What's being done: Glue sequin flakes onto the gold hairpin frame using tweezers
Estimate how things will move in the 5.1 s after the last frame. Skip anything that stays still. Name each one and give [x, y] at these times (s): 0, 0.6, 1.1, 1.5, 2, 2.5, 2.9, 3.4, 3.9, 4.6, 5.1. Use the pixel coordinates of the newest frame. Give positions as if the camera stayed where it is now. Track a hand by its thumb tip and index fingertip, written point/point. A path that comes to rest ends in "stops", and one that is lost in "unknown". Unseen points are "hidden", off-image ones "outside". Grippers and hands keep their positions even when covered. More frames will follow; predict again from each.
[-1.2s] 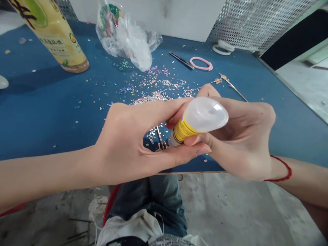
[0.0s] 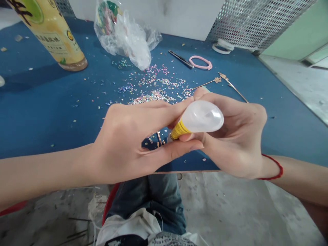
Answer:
glue bottle with yellow label: [194, 122] [202, 105] [200, 109] [195, 121] [191, 119] [192, 121] [202, 114] [201, 105] [191, 117] [191, 118] [194, 98]
left hand: [205, 147]/[198, 133] [201, 139]/[214, 95] [189, 122]/[204, 74] [218, 179]/[213, 100] [213, 153]/[202, 114] [205, 143]/[202, 108] [209, 154]/[215, 99] [189, 124]/[205, 77] [217, 179]/[205, 111] [195, 152]/[199, 144] [197, 124]/[211, 92]
right hand: [177, 130]/[185, 135] [191, 125]/[186, 102] [190, 152]/[177, 114] [168, 153]/[181, 128] [170, 137]/[178, 132] [177, 131]/[175, 126] [171, 134]/[179, 124] unknown

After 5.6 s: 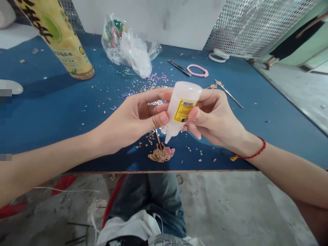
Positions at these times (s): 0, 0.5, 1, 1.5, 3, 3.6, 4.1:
glue bottle with yellow label: [182, 109] [185, 107] [170, 96] [169, 94] [183, 107] [179, 119] [187, 121]
left hand: [184, 124]/[194, 92] [185, 128]/[190, 88] [173, 111]/[180, 85] [167, 106]/[174, 81] [178, 122]/[178, 91] [193, 136]/[188, 118] [196, 136]/[193, 124]
right hand: [188, 113]/[164, 100] [182, 115]/[180, 104] [181, 99]/[184, 89] [184, 107]/[184, 69] [182, 120]/[166, 94] [167, 139]/[173, 122] [166, 136]/[178, 128]

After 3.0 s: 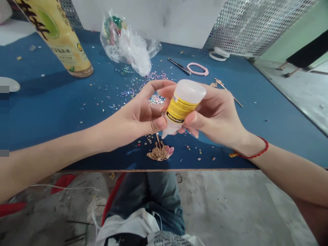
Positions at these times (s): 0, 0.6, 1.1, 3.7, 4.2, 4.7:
glue bottle with yellow label: [182, 105] [178, 118] [186, 119] stops
left hand: [177, 120]/[178, 89] [192, 134]/[187, 117] [194, 134]/[192, 123] unknown
right hand: [181, 118]/[165, 92] [165, 137]/[171, 120] [164, 134]/[177, 127] [165, 128]/[186, 136] [169, 126]/[185, 135] [171, 127]/[184, 134]

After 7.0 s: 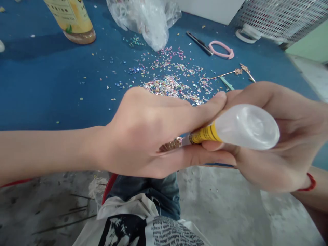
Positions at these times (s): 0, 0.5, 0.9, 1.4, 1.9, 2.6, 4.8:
left hand: [225, 161]/[191, 148] [226, 159]/[193, 147] [231, 166]/[193, 148] [232, 163]/[201, 145] [223, 159]/[190, 138] [227, 160]/[190, 144] [249, 163]/[217, 144]

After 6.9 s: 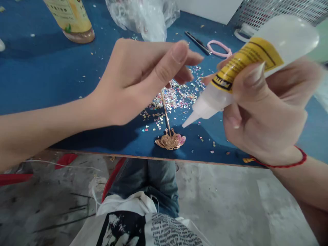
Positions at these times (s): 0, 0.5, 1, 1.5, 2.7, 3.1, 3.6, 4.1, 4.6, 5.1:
glue bottle with yellow label: hidden [241, 52] [247, 36] [242, 39] [255, 14] [266, 13] [240, 43] [240, 48] [242, 46] [237, 46]
gold butterfly hairpin frame: [170, 141] [175, 142] [172, 139] [176, 141] [218, 100] [215, 97] [208, 95] [208, 93] stops
left hand: [187, 41]/[199, 67] [171, 119]/[163, 113] [167, 115]/[172, 119] [172, 115]/[180, 126] [180, 101]/[180, 101] [180, 100]/[179, 101] [178, 98]/[175, 100] [177, 98]/[176, 98] [176, 99]/[176, 98] [176, 98]/[174, 101]

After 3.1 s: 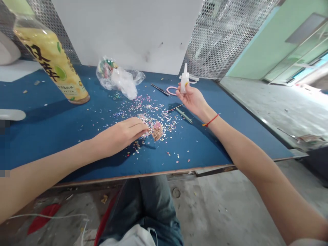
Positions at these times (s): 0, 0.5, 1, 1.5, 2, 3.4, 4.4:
glue bottle with yellow label: [184, 81] [182, 92] [182, 94] [181, 94] stops
right hand: [184, 80]/[181, 85] [176, 97]/[180, 94] [177, 100]/[175, 91] [175, 103]/[175, 98] [173, 100]/[174, 98] [186, 120]/[193, 119] [176, 112]/[179, 116]

